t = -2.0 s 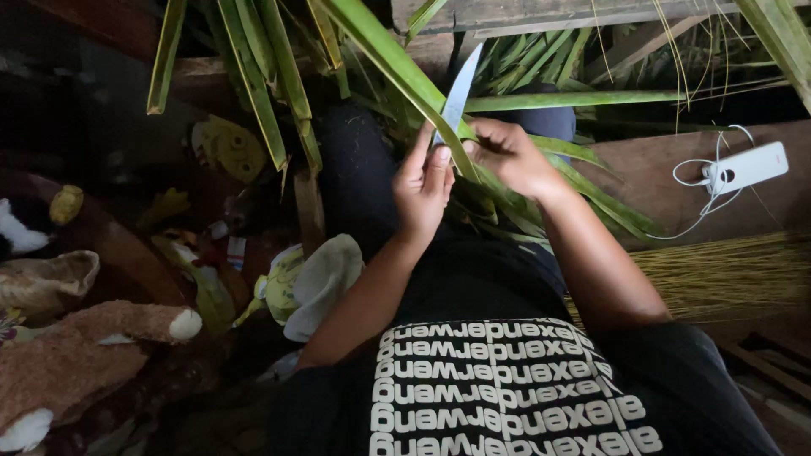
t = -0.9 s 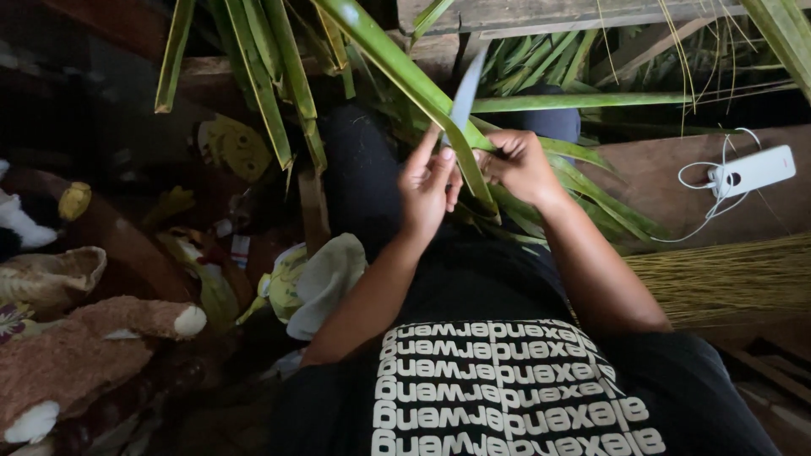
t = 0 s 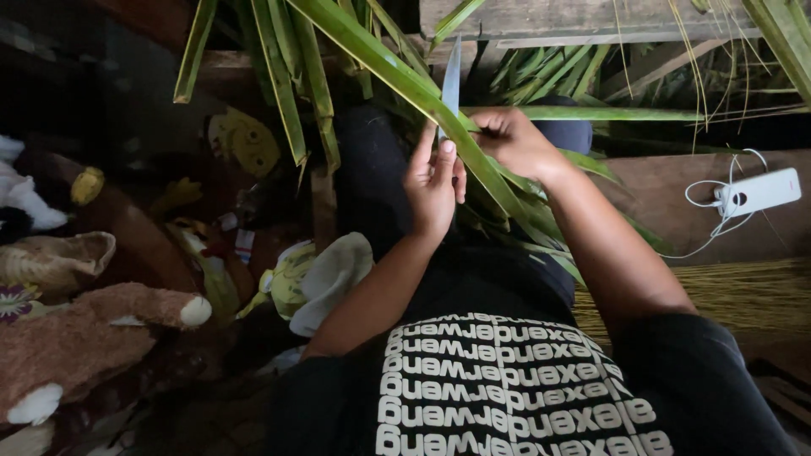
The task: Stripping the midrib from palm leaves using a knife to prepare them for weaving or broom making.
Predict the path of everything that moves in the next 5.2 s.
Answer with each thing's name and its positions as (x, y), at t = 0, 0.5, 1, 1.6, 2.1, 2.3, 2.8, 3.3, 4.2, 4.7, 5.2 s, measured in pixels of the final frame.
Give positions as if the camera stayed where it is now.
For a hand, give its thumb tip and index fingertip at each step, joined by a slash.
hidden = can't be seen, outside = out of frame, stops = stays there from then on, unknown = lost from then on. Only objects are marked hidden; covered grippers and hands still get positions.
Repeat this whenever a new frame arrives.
knife with black handle: (447, 124) (401, 118) (420, 121) (381, 117) (374, 116) (365, 118) (390, 121) (326, 123) (442, 130) (439, 136) (390, 159)
palm leaflet with midrib: (405, 82) (374, 94) (379, 96) (378, 109) (391, 111) (404, 118) (410, 116) (419, 121) (416, 94) (425, 92) (414, 133)
left hand: (448, 146)/(430, 116) (406, 133)/(388, 108) (426, 143)/(406, 117) (386, 133)/(376, 111) (378, 132)/(365, 111) (370, 129)/(361, 111) (395, 138)/(390, 117) (324, 127)/(329, 113) (441, 143)/(394, 103) (440, 152)/(391, 112) (600, 251)/(609, 167)
right hand: (467, 144)/(463, 148) (484, 154)/(491, 164) (448, 137)/(453, 147) (477, 140)/(473, 144) (468, 137)/(466, 141) (479, 146)/(470, 148) (435, 132)/(437, 132) (460, 134)/(462, 133) (460, 121)/(456, 130) (438, 113)/(440, 117) (387, 137)/(396, 152)

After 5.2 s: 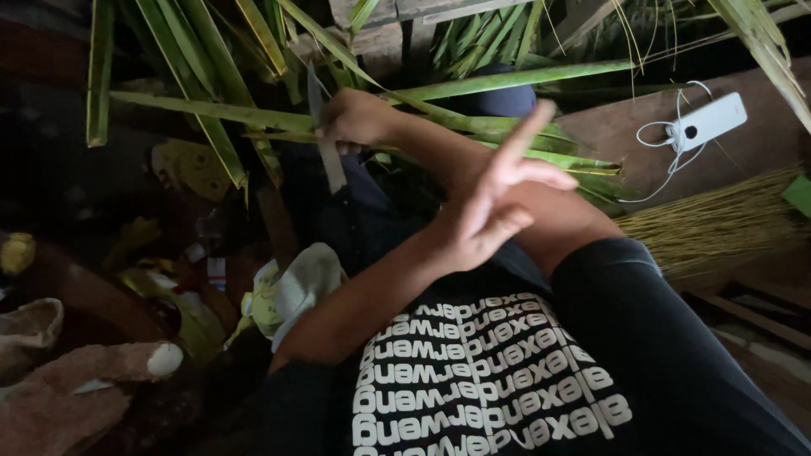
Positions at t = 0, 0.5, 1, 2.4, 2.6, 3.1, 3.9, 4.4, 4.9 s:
knife with black handle: (331, 158) (338, 154) (365, 128) (405, 127) (398, 128) (406, 131) (389, 122) (338, 107) (373, 121)
palm leaflet with midrib: (348, 127) (347, 120) (334, 97) (357, 110) (344, 109) (371, 112) (367, 114) (357, 100) (369, 104)
left hand: (535, 212)/(521, 126) (461, 161)/(452, 102) (375, 150)/(363, 123) (404, 150)/(390, 113) (393, 144)/(385, 113) (398, 146)/(392, 115) (389, 137)/(380, 115) (344, 121)/(320, 95) (374, 129)/(356, 102)
right hand: (322, 136)/(336, 150) (336, 128)/(331, 137) (363, 119)/(365, 126) (418, 125)/(415, 133) (414, 128)/(403, 126) (418, 114)/(409, 117) (411, 129)/(402, 119) (422, 136)/(417, 114) (425, 126)/(398, 108)

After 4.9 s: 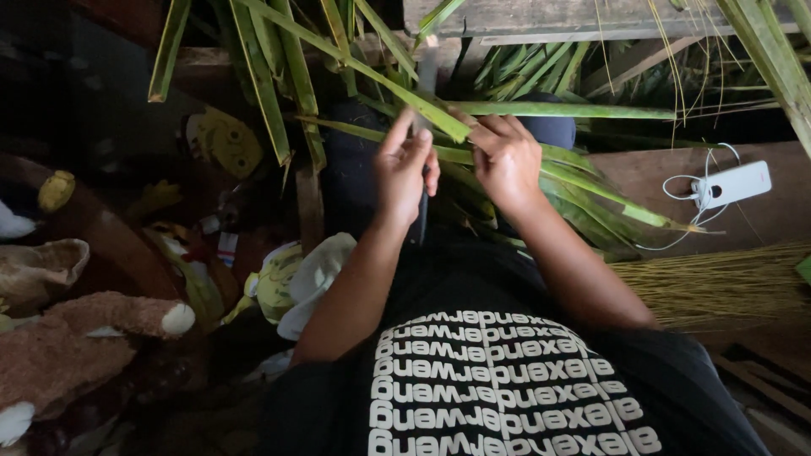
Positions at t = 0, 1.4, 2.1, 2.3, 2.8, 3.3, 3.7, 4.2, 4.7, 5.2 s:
knife with black handle: (423, 127) (401, 96) (395, 81) (407, 88) (350, 66) (463, 117) (391, 83) (402, 92) (464, 130) (485, 156)
palm leaflet with midrib: (424, 109) (422, 104) (418, 93) (414, 90) (438, 81) (451, 95) (482, 120) (453, 117) (422, 116) (400, 97)
left hand: (424, 134)/(410, 104) (405, 113)/(384, 86) (399, 102)/(376, 72) (409, 106)/(389, 76) (351, 73)/(330, 47) (463, 133)/(446, 82) (395, 100)/(370, 56) (403, 104)/(392, 65) (456, 149)/(462, 118) (477, 170)/(480, 122)
right hand: (474, 141)/(452, 118) (456, 121)/(452, 121) (445, 106)/(438, 102) (433, 102)/(426, 97) (474, 100)/(469, 95) (473, 118)/(468, 116) (507, 140)/(503, 141) (499, 179)/(495, 125) (487, 151)/(475, 151) (497, 155)/(491, 164)

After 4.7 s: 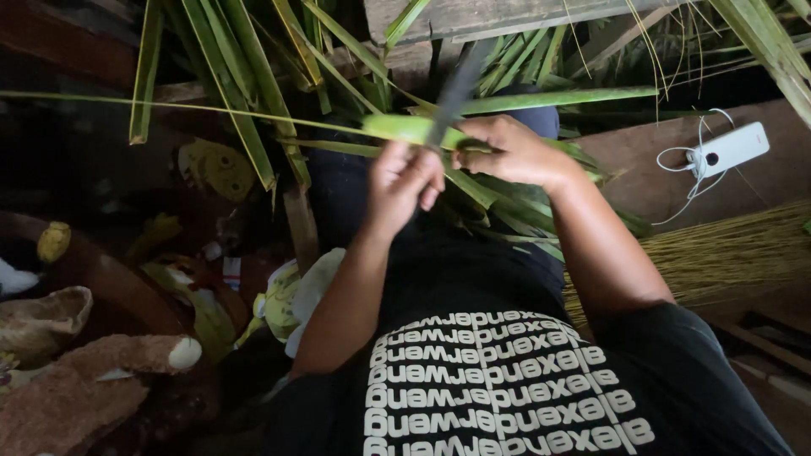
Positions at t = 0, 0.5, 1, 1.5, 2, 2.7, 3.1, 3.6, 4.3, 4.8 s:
knife with black handle: (436, 137) (460, 159) (447, 144) (440, 136) (435, 135) (414, 117) (375, 111) (372, 112) (344, 121) (418, 136)
palm leaflet with midrib: (393, 129) (369, 113) (398, 114) (400, 124) (412, 122) (419, 125) (413, 132) (423, 133) (421, 143) (409, 129)
left hand: (430, 157)/(432, 126) (454, 175)/(450, 127) (444, 156)/(440, 122) (440, 139)/(443, 136) (431, 147)/(429, 121) (414, 135)/(405, 103) (375, 127)/(378, 111) (373, 126)/(379, 121) (341, 127)/(302, 115) (423, 139)/(426, 133)
right hand: (460, 155)/(449, 156) (473, 156)/(469, 166) (462, 144)/(468, 146) (464, 132)/(451, 123) (457, 150)/(445, 132) (449, 152)/(446, 129) (462, 159)/(456, 143) (453, 154)/(442, 149) (468, 155)/(441, 145) (449, 147)/(433, 133)

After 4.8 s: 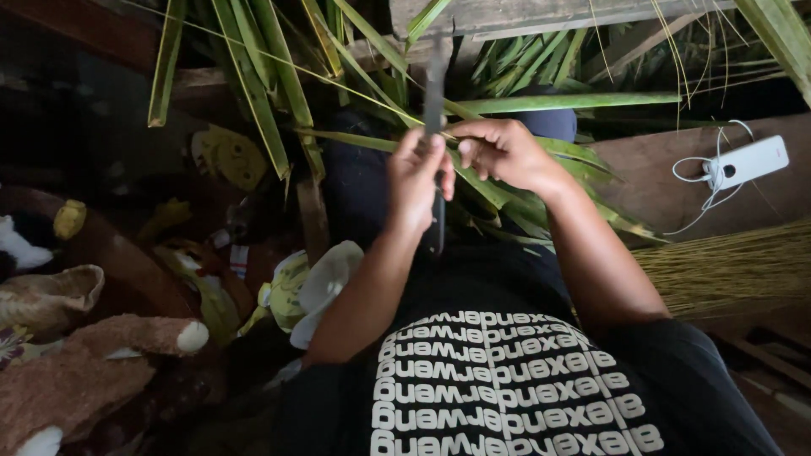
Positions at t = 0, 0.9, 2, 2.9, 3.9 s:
knife with black handle: (433, 133) (461, 149) (449, 139) (397, 116) (334, 111)
palm leaflet with midrib: (424, 125) (441, 129) (426, 128) (439, 135) (485, 123)
left hand: (439, 136)/(442, 130) (458, 161)/(459, 124) (445, 150)/(450, 134) (400, 129)/(403, 114) (336, 117)/(340, 107)
right hand: (464, 145)/(448, 130) (490, 156)/(465, 148) (478, 135)/(474, 133) (472, 146)/(471, 136) (506, 133)/(503, 131)

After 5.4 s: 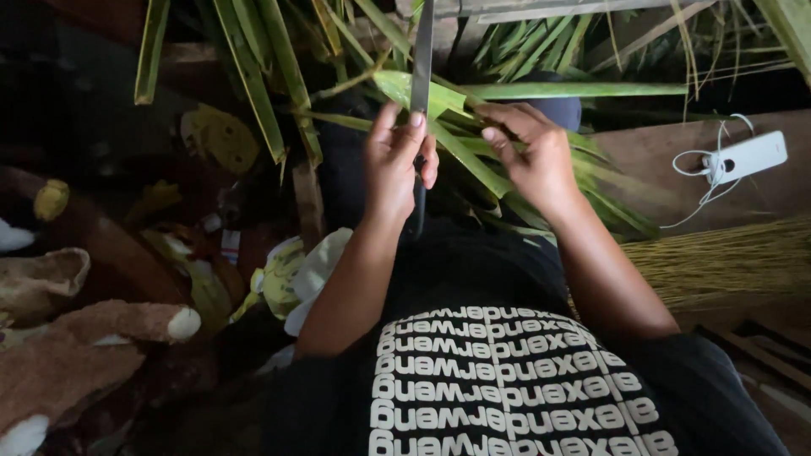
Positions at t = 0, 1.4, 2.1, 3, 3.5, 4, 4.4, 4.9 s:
knife with black handle: (418, 111) (392, 101) (447, 125) (387, 80) (429, 100) (428, 114) (428, 122) (424, 105)
palm leaflet with midrib: (456, 104) (454, 126) (456, 110) (443, 135) (474, 147) (518, 145) (575, 150) (588, 153)
left hand: (418, 120)/(415, 95) (388, 106)/(380, 83) (442, 135)/(437, 99) (387, 93)/(369, 57) (428, 117)/(410, 86) (427, 123)/(417, 88) (418, 118)/(412, 143) (421, 128)/(412, 76)
right hand: (482, 132)/(476, 112) (474, 144)/(466, 142) (460, 126)/(455, 130) (463, 157)/(451, 148) (449, 111)/(437, 94) (463, 126)/(442, 117) (474, 121)/(450, 114) (490, 104)/(478, 95)

